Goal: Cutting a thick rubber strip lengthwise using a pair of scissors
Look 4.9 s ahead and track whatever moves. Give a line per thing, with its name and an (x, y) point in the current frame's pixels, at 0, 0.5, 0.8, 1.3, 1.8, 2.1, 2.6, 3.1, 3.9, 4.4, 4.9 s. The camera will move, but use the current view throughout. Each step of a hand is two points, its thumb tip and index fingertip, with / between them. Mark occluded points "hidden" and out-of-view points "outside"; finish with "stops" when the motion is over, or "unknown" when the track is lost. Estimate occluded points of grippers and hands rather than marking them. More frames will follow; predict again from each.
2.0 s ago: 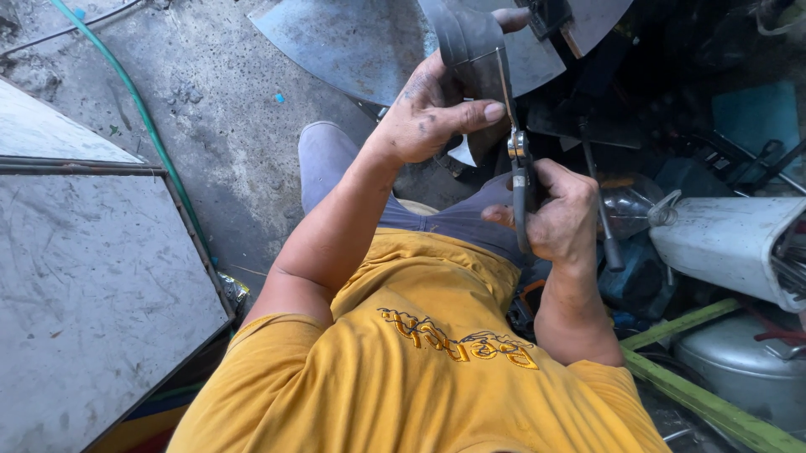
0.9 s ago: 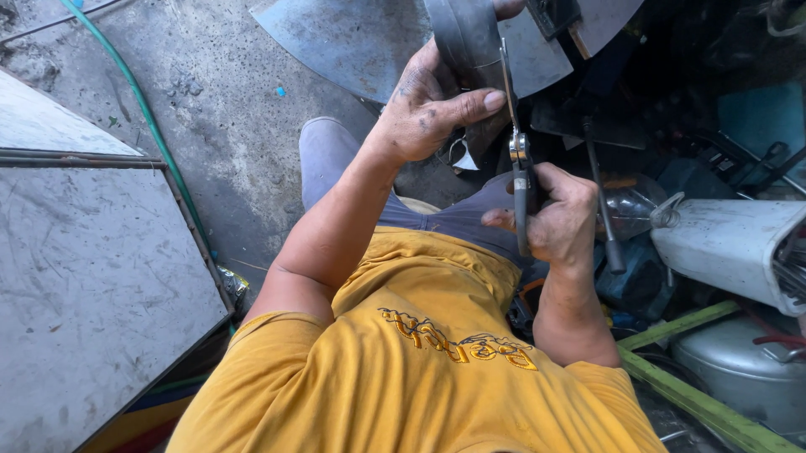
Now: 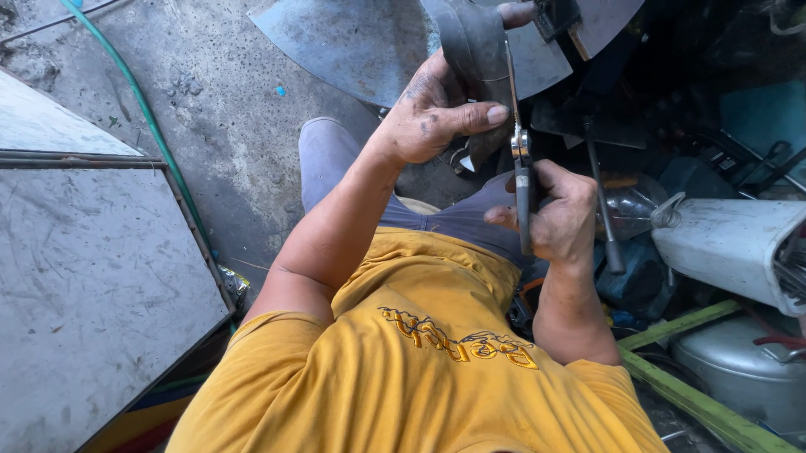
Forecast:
left hand: (505, 113)/(515, 23) (507, 85)/(510, 22) (508, 87)/(511, 25) (501, 91)/(503, 16) (508, 109)/(516, 23) (507, 111)/(517, 18) (510, 97)/(521, 19) (504, 97)/(512, 19) (511, 116)/(528, 26) (500, 108)/(517, 22) (506, 106)/(519, 21)
right hand: (486, 216)/(514, 190) (473, 208)/(521, 158) (480, 209)/(521, 172) (484, 217)/(514, 190) (488, 213)/(514, 184) (488, 216)/(515, 190) (485, 209)/(521, 181) (486, 217)/(518, 193) (491, 215)/(517, 188) (486, 217)/(520, 191) (481, 207)/(521, 184)

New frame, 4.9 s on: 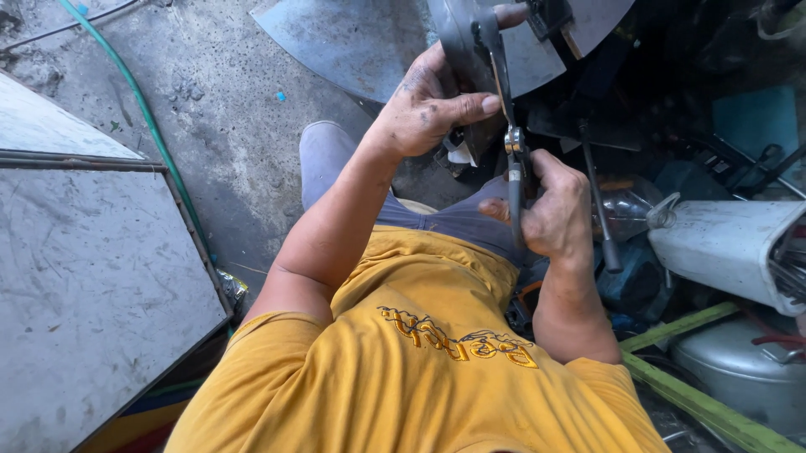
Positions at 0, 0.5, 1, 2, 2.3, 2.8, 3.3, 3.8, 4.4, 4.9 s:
thick dark gray rubber strip: (469, 55) (464, 54) (456, 46) (451, 37) (456, 44) (458, 51) (461, 55) (460, 58) (452, 51) (458, 57)
left hand: (501, 101)/(513, 20) (491, 99)/(502, 20) (490, 84)/(496, 13) (478, 57)/(469, 34) (485, 65)/(488, 21) (486, 91)/(477, 43) (486, 93)/(479, 46) (486, 96)/(481, 48) (475, 76)/(466, 40) (484, 89)/(481, 46)
right hand: (478, 203)/(517, 181) (479, 211)/(518, 196) (467, 205)/(519, 183) (468, 207)/(510, 172) (469, 199)/(516, 167) (472, 195)/(520, 162) (469, 197)/(519, 166) (470, 201)/(509, 175) (470, 208)/(506, 187) (468, 203)/(508, 180)

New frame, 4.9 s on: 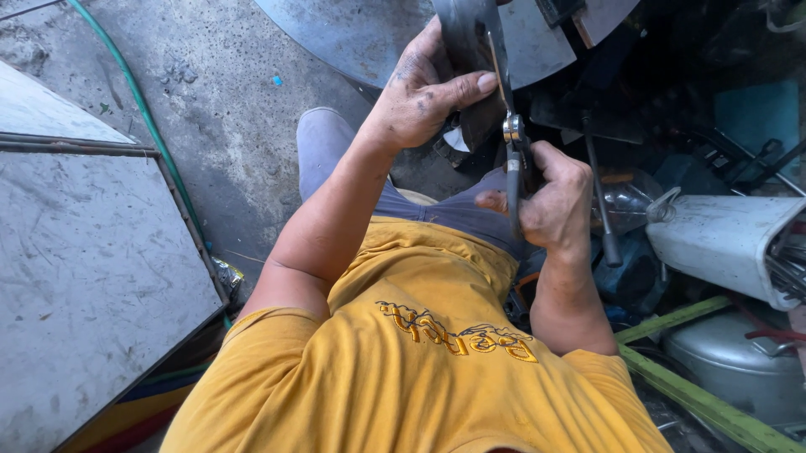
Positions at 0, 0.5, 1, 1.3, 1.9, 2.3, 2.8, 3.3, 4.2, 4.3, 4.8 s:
left hand: (495, 78)/(494, 32) (502, 88)/(509, 16) (496, 90)/(499, 29) (487, 67)/(482, 29) (500, 82)/(509, 9) (504, 95)/(517, 17) (492, 84)/(509, 11) (499, 81)/(510, 12) (505, 90)/(515, 15) (505, 89)/(515, 16) (501, 77)/(515, 12)

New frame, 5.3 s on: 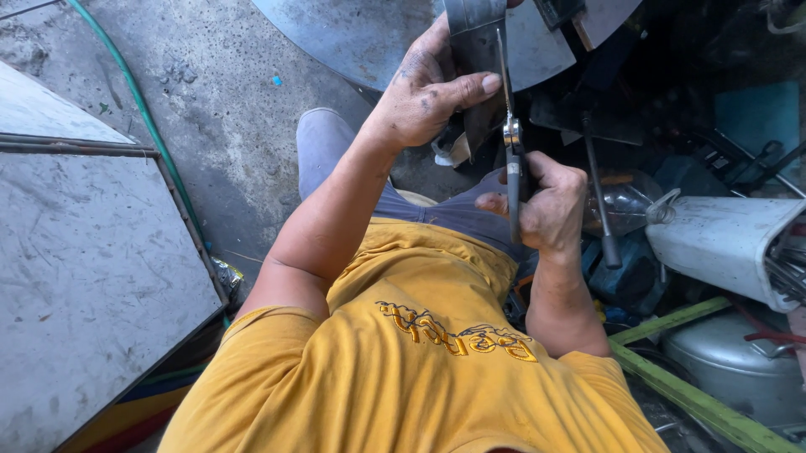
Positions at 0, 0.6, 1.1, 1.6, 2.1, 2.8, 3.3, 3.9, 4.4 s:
black-handled scissors: (511, 133) (514, 130) (509, 131) (509, 133) (523, 128) (526, 125) (518, 132) stops
thick dark gray rubber strip: (476, 44) (483, 52) (483, 43) (483, 43) (498, 41) (500, 22) (489, 33) (496, 42) (492, 43)
left hand: (498, 79)/(501, 16) (504, 93)/(510, 21) (500, 74)/(513, 11) (500, 78)/(513, 7) (514, 89)/(524, 13) (514, 70)/(513, 30) (510, 69)/(520, 5) (512, 84)/(528, 13) (513, 87)/(524, 8)
right hand: (477, 199)/(506, 181) (477, 196)/(509, 178) (467, 191)/(508, 174) (470, 194)/(499, 181) (485, 189)/(509, 181) (488, 180)/(518, 167) (479, 191)/(507, 179) (477, 190)/(506, 174) (483, 195)/(510, 183)

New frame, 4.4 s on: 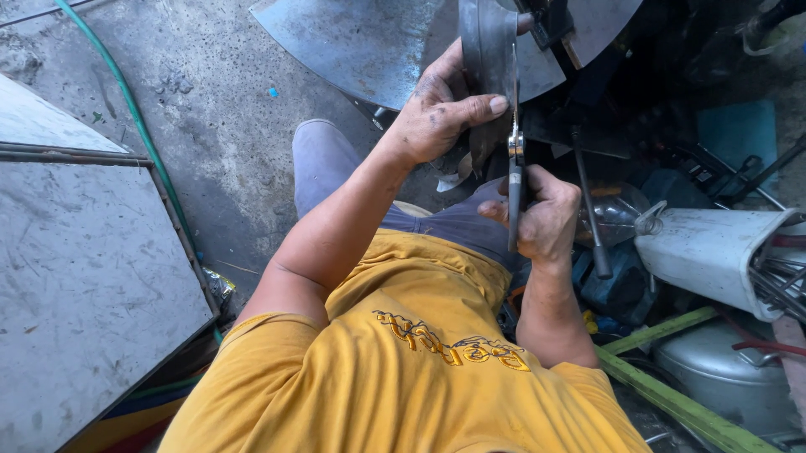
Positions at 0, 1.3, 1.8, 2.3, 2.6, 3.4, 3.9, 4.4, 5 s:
thick dark gray rubber strip: (489, 60) (490, 61) (493, 64) (504, 65) (500, 62) (505, 65) (503, 53) (503, 60) (507, 61)
left hand: (508, 102)/(519, 28) (505, 107)/(516, 46) (504, 114)/(512, 56) (517, 102)/(526, 56) (515, 97)/(522, 47) (517, 108)/(523, 60) (516, 84)/(519, 51) (513, 96)/(524, 49) (521, 109)/(527, 67)

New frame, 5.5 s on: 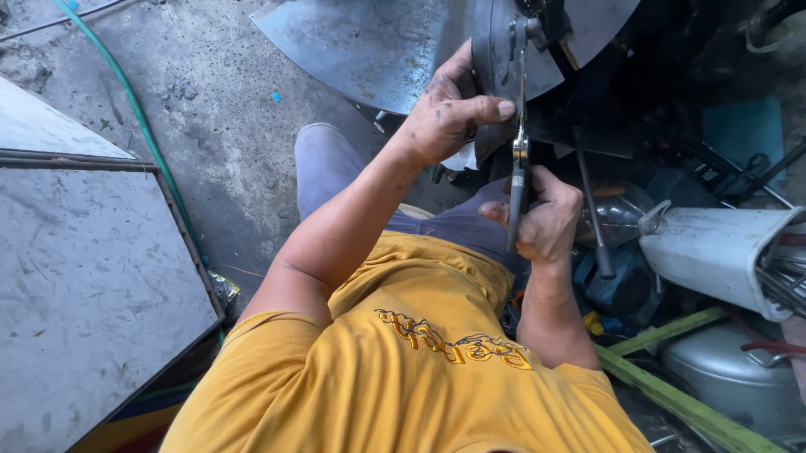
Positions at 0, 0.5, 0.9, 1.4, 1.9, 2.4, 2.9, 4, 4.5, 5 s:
left hand: (510, 108)/(515, 57) (522, 92)/(530, 44) (520, 90)/(525, 43) (516, 95)/(521, 48) (522, 104)/(526, 50) (517, 91)/(525, 43) (519, 93)/(526, 45) (514, 106)/(523, 58) (523, 100)/(537, 45) (520, 98)/(529, 47)

